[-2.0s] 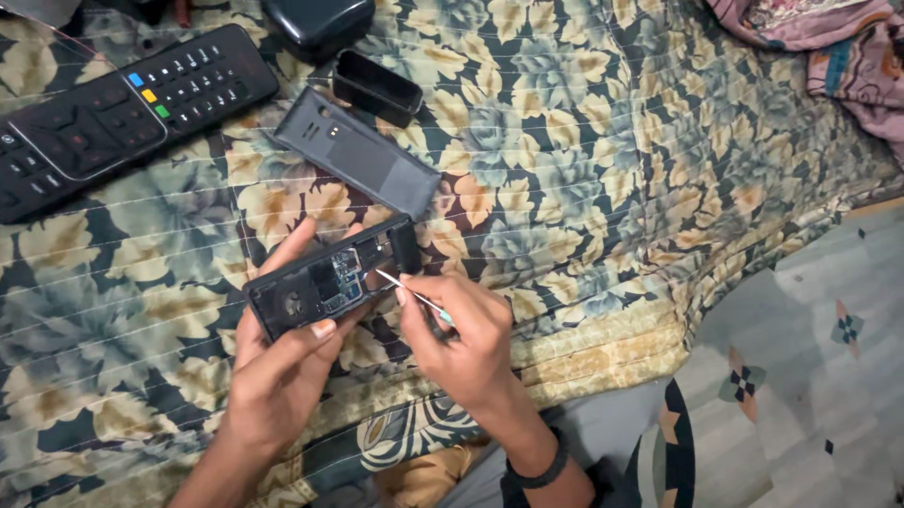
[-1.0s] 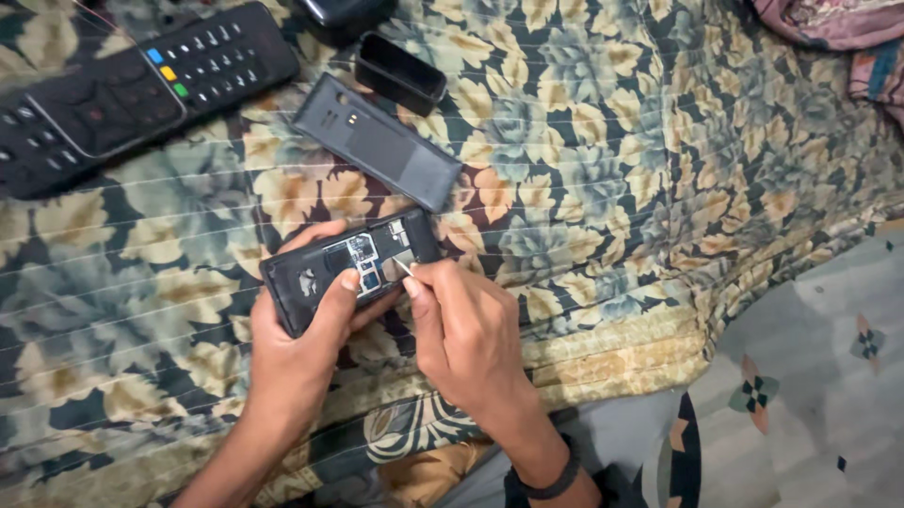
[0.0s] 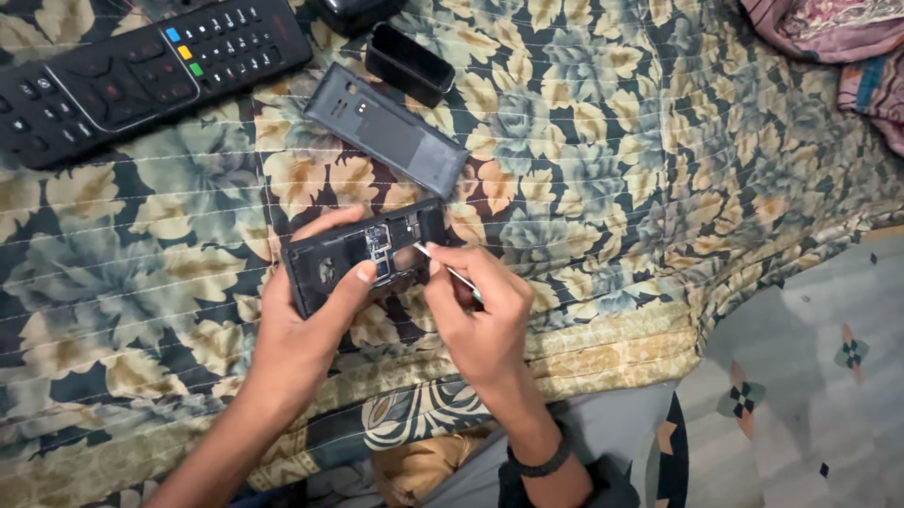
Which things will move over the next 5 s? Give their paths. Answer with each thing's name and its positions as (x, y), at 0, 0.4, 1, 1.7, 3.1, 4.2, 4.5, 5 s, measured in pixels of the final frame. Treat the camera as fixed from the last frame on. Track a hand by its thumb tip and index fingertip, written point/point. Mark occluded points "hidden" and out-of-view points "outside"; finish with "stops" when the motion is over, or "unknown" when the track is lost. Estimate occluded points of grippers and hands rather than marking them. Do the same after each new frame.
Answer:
black phone with exposed circuitry: (366, 255) (372, 264) (371, 267) (345, 251) (343, 245) (356, 242) (357, 246) (360, 255)
small green-handled screwdriver: (452, 274) (453, 273) (446, 261) (430, 265) (422, 264) (440, 239) (439, 267) (420, 261)
left hand: (370, 270)/(358, 216) (379, 284)/(366, 233) (379, 287)/(365, 236) (345, 261)/(329, 209) (334, 262)/(324, 204) (345, 253)/(341, 197) (346, 261)/(343, 206) (363, 281)/(349, 217)
right hand: (436, 263)/(435, 248) (437, 265)/(437, 253) (433, 262)/(434, 251) (421, 256)/(423, 231) (414, 264)/(420, 253) (449, 244)/(444, 231) (437, 269)/(430, 254) (423, 263)/(415, 249)

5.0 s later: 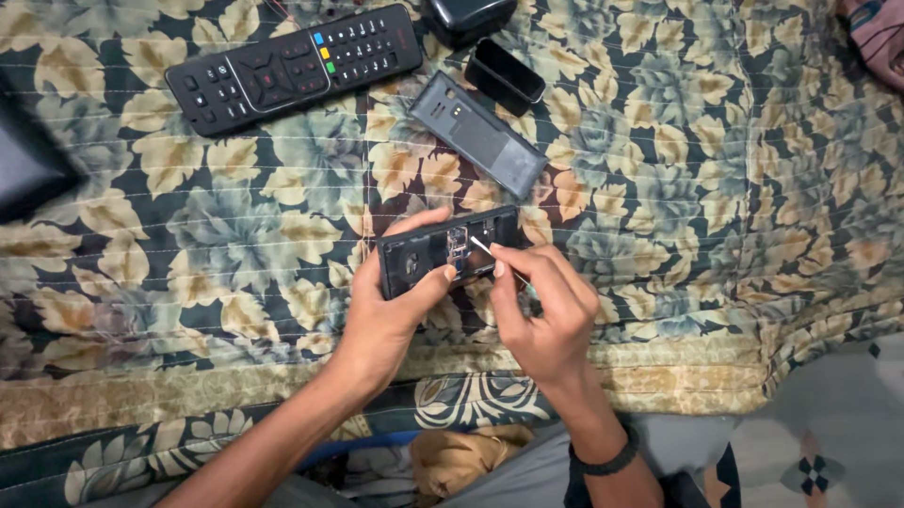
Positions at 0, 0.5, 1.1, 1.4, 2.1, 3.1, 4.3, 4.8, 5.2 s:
black phone with exposed circuitry: (451, 250) (447, 251) (460, 264) (456, 260) (453, 263) (456, 289) (450, 309) (424, 320) (457, 264)
small green-handled screwdriver: (504, 261) (507, 246) (518, 258) (515, 250) (525, 260) (524, 290) (514, 318) (524, 284) (532, 255)
left hand: (451, 272)/(445, 216) (447, 276)/(444, 217) (453, 289)/(463, 245) (447, 287)/(454, 238) (445, 284)/(452, 230) (444, 302)/(467, 258) (436, 304)/(464, 275) (419, 263)/(456, 286) (455, 281)/(460, 222)
right hand: (506, 264)/(502, 249) (525, 256)/(515, 240) (535, 259)/(521, 249) (534, 255)/(521, 245) (517, 256)/(529, 246) (529, 243)/(539, 283) (512, 264)/(531, 307) (482, 295)/(507, 325) (527, 258)/(533, 246)

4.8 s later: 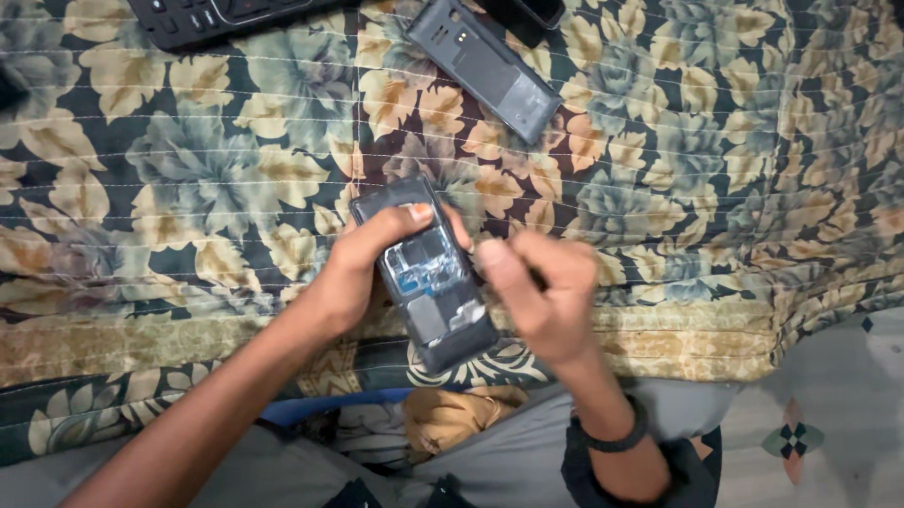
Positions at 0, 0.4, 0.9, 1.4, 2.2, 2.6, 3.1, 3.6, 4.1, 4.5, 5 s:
black phone with exposed circuitry: (424, 272) (463, 213) (467, 213) (487, 231) (464, 183) (471, 180) (473, 186) (471, 185) (482, 195) (470, 185) (457, 164)
small green-handled screwdriver: (533, 239) (545, 206) (565, 193) (590, 194) (502, 225) (509, 227) (494, 251) (506, 243) (511, 241) (504, 236) (528, 241)
left hand: (421, 210)/(459, 239) (459, 232)/(467, 167) (455, 237)/(460, 170) (443, 218)/(474, 205) (421, 206)/(453, 156) (437, 209)/(455, 153) (433, 206)/(452, 159) (444, 217)/(448, 160) (475, 249)/(477, 182) (434, 197)/(449, 153) (439, 204)/(442, 145)
right hand: (488, 248)/(512, 283) (539, 209)/(546, 196) (537, 206)/(536, 198) (546, 198)/(555, 177) (496, 225)/(501, 204) (497, 218)/(502, 209) (482, 238)/(491, 245) (494, 239)/(503, 243) (499, 240)/(511, 237) (488, 230)/(496, 231) (507, 215)/(508, 216)

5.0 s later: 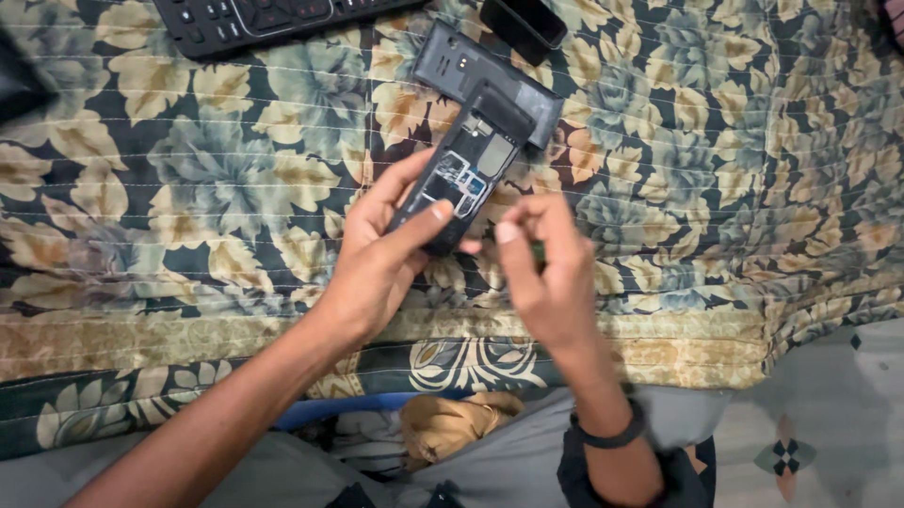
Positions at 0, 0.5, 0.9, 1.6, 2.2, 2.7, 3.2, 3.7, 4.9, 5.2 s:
black phone with exposed circuitry: (463, 169) (483, 190) (491, 202) (497, 205) (489, 195) (494, 191) (488, 200) (488, 212) (477, 167) (484, 170)
small green-handled screwdriver: (531, 246) (512, 224) (540, 234) (518, 224) (538, 220) (495, 203) (516, 219) (523, 244) (617, 195) (554, 215)
left hand: (446, 208)/(449, 150) (475, 249)/(470, 168) (474, 252)/(480, 176) (479, 259)/(480, 183) (471, 245)/(479, 175) (480, 245)/(447, 164) (475, 245)/(455, 170) (479, 255)/(467, 213) (451, 220)/(436, 157) (461, 225)/(444, 154)
right hand: (511, 220)/(512, 221) (508, 230)/(517, 234) (524, 229)/(523, 233) (517, 231)/(510, 236) (520, 214)/(516, 216) (481, 233)/(496, 226) (514, 228)/(516, 210) (507, 227)/(509, 229) (615, 167)/(607, 173) (539, 207)/(542, 199)

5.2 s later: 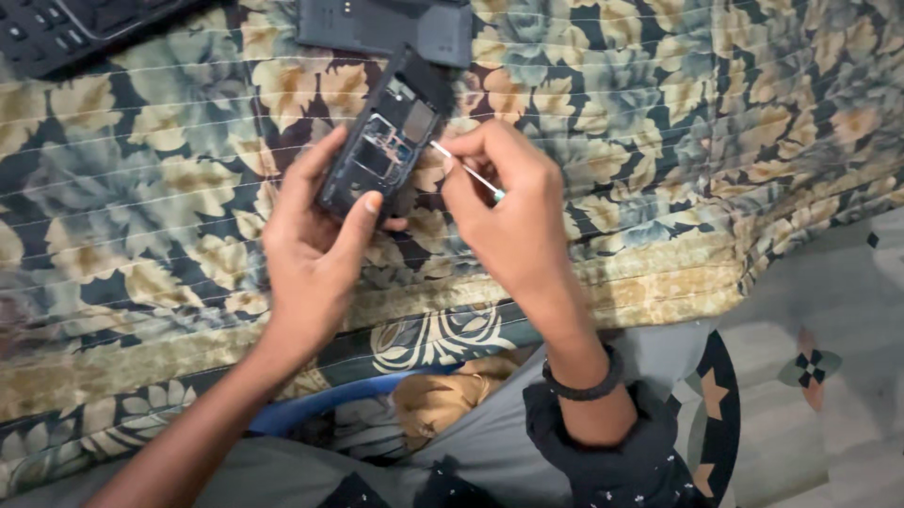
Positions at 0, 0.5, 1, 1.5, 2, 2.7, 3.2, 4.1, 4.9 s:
black phone with exposed circuitry: (387, 137) (396, 142) (402, 138) (389, 136) (389, 147) (412, 143) (406, 145) (409, 146) (419, 164)
small green-handled screwdriver: (469, 171) (457, 174) (451, 161) (452, 163) (461, 157) (474, 137) (488, 152) (563, 87) (509, 114)
left hand: (376, 198)/(342, 128) (387, 211)/(361, 139) (396, 213)/(370, 137) (381, 195)/(361, 122) (372, 191)/(361, 130) (402, 215)/(382, 142) (392, 204)/(375, 134) (397, 211)/(377, 139) (408, 230)/(391, 154)
right hand: (452, 165)/(453, 156) (440, 167)/(437, 153) (446, 161)/(442, 152) (436, 156)/(437, 142) (443, 146)/(446, 134) (473, 135)/(472, 123) (468, 134)/(466, 122) (565, 87)/(539, 127) (467, 142)/(491, 118)

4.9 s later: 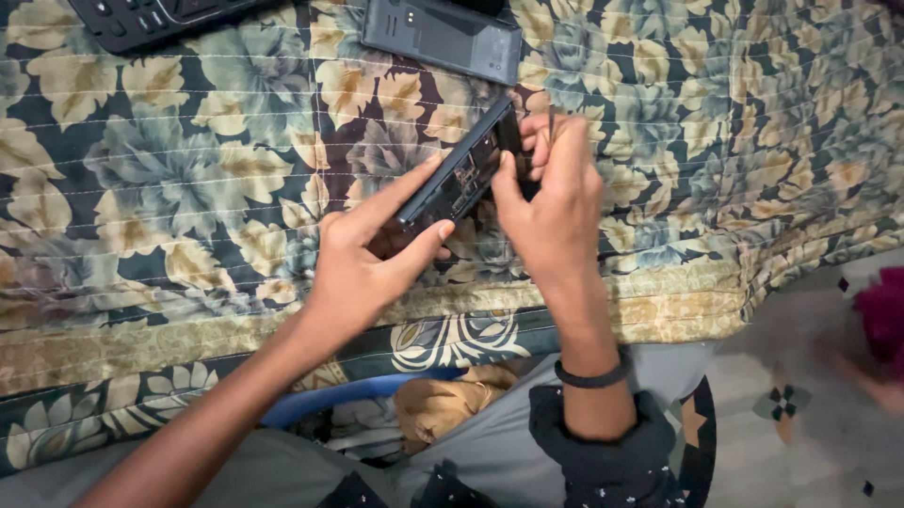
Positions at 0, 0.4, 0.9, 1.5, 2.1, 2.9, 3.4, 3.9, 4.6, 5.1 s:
black phone with exposed circuitry: (459, 172) (452, 164) (447, 158) (450, 160) (446, 162) (447, 160) (450, 164) (449, 161) (445, 165) (435, 147)
small green-handled screwdriver: (549, 133) (569, 141) (538, 155) (529, 158) (527, 153) (505, 145) (499, 155) (504, 164) (481, 134) (513, 110)
left hand: (444, 234)/(434, 160) (439, 221)/(425, 152) (428, 206)/(414, 143) (434, 212)/(419, 147) (428, 206)/(418, 149) (441, 231)/(419, 144) (444, 234)/(421, 147) (445, 233)/(420, 144) (441, 229)/(418, 135) (428, 224)/(393, 128)
right hand: (505, 155)/(532, 135) (519, 146)/(538, 137) (533, 158)/(530, 130) (523, 157)/(524, 146) (514, 151)/(514, 139) (526, 156)/(509, 133) (514, 161)/(502, 145) (501, 164)/(494, 146) (494, 124)/(483, 108) (491, 122)/(493, 97)

